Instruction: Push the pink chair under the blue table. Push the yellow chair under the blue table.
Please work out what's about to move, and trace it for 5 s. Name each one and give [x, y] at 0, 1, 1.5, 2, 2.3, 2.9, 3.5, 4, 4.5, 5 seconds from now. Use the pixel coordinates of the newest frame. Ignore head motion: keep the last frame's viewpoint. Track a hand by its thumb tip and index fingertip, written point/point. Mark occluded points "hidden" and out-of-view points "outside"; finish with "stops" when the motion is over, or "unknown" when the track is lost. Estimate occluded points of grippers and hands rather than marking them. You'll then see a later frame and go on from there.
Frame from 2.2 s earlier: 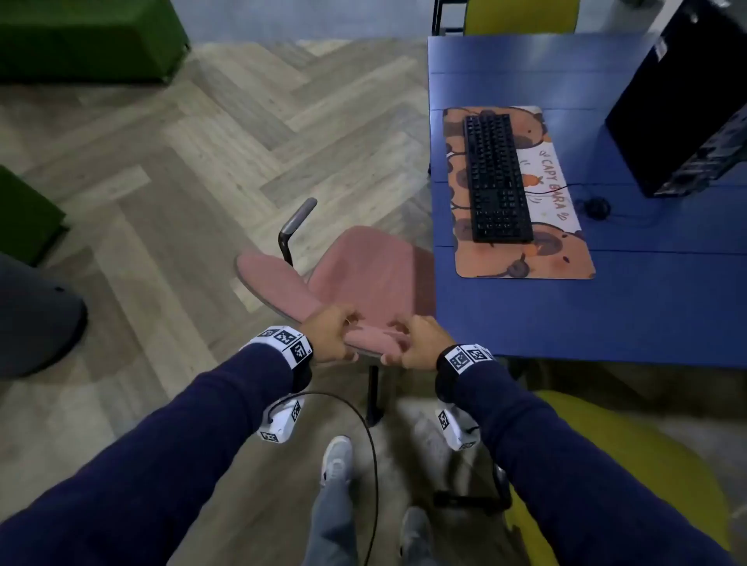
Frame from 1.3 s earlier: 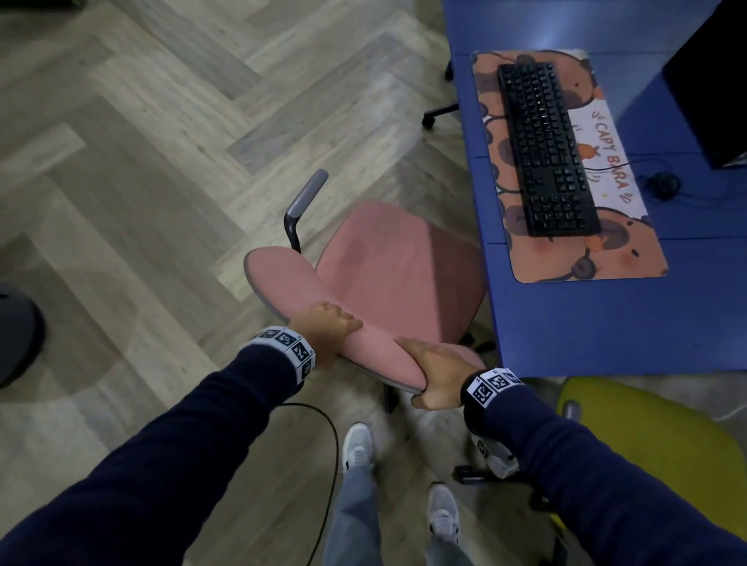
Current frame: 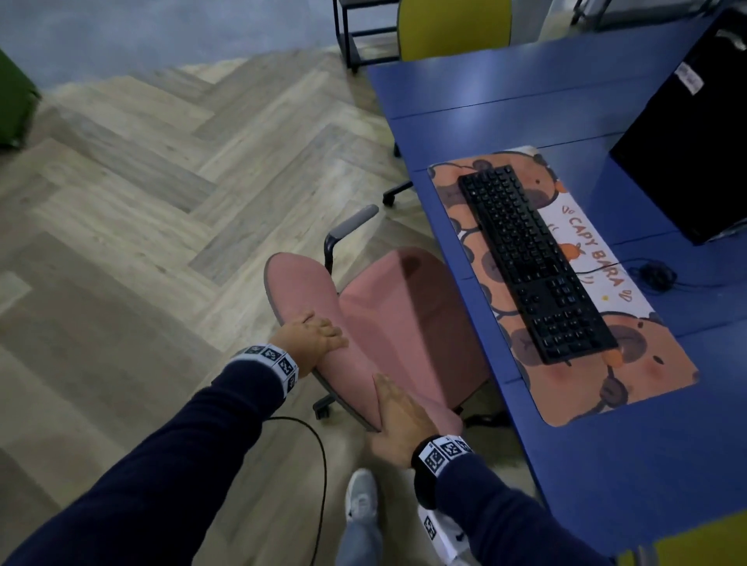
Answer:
pink office chair: [368, 344] [397, 275] [410, 239] [413, 241] [409, 237] [416, 239] [430, 267] stops
yellow office chair: [694, 549] [694, 549] [694, 549] [694, 549] [694, 549] [694, 549] [694, 549] [694, 549] [694, 549] outside
left hand: [315, 357]/[348, 338] [368, 247]/[390, 244] [393, 213]/[410, 207] [390, 217]/[413, 208] [388, 243]/[416, 225] [426, 329]/[443, 289] [664, 558]/[643, 491] outside outside outside
right hand: [365, 431]/[377, 370] [402, 321]/[416, 283] [421, 292]/[433, 263] [421, 293]/[434, 262] [422, 294]/[434, 260] [448, 345]/[464, 310] [657, 533]/[639, 469] outside outside outside

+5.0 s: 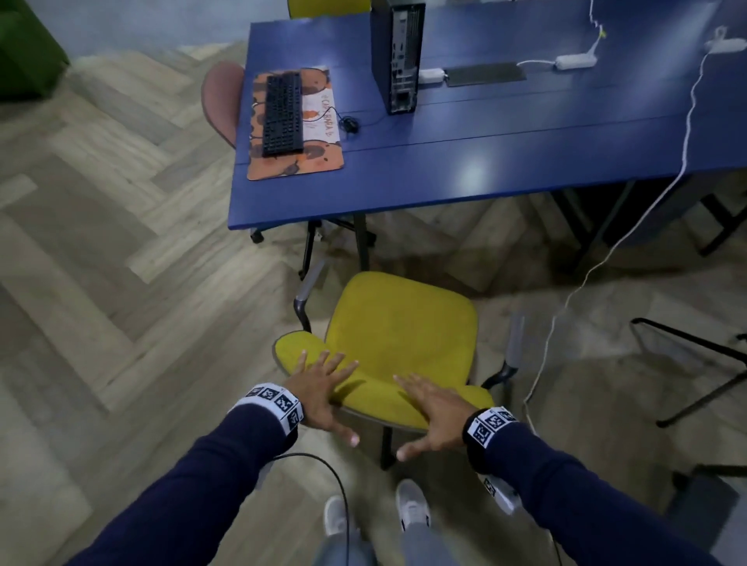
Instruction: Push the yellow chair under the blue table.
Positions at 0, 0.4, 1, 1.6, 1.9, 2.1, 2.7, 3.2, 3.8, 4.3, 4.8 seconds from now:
yellow office chair: [394, 356] [393, 361] [391, 361] [401, 352] [416, 350] [433, 346] [462, 295] [459, 268] [451, 258] stops
left hand: [356, 442]/[358, 360] [349, 423]/[366, 375] [335, 411]/[360, 374] [364, 404]/[359, 395] [397, 397]/[391, 388] [437, 388]/[426, 381] [493, 313]/[495, 291] [481, 254]/[484, 243] [463, 211]/[465, 205] [462, 216]/[467, 199] [479, 220]/[471, 199]
right hand: [400, 458]/[397, 376] [435, 441]/[412, 390] [431, 437]/[420, 388] [465, 420]/[447, 382] [494, 409]/[475, 370] [529, 393]/[505, 356] [584, 312]/[561, 291] [566, 253]/[549, 241] [553, 212]/[538, 199] [550, 210]/[530, 194] [518, 212]/[510, 195]

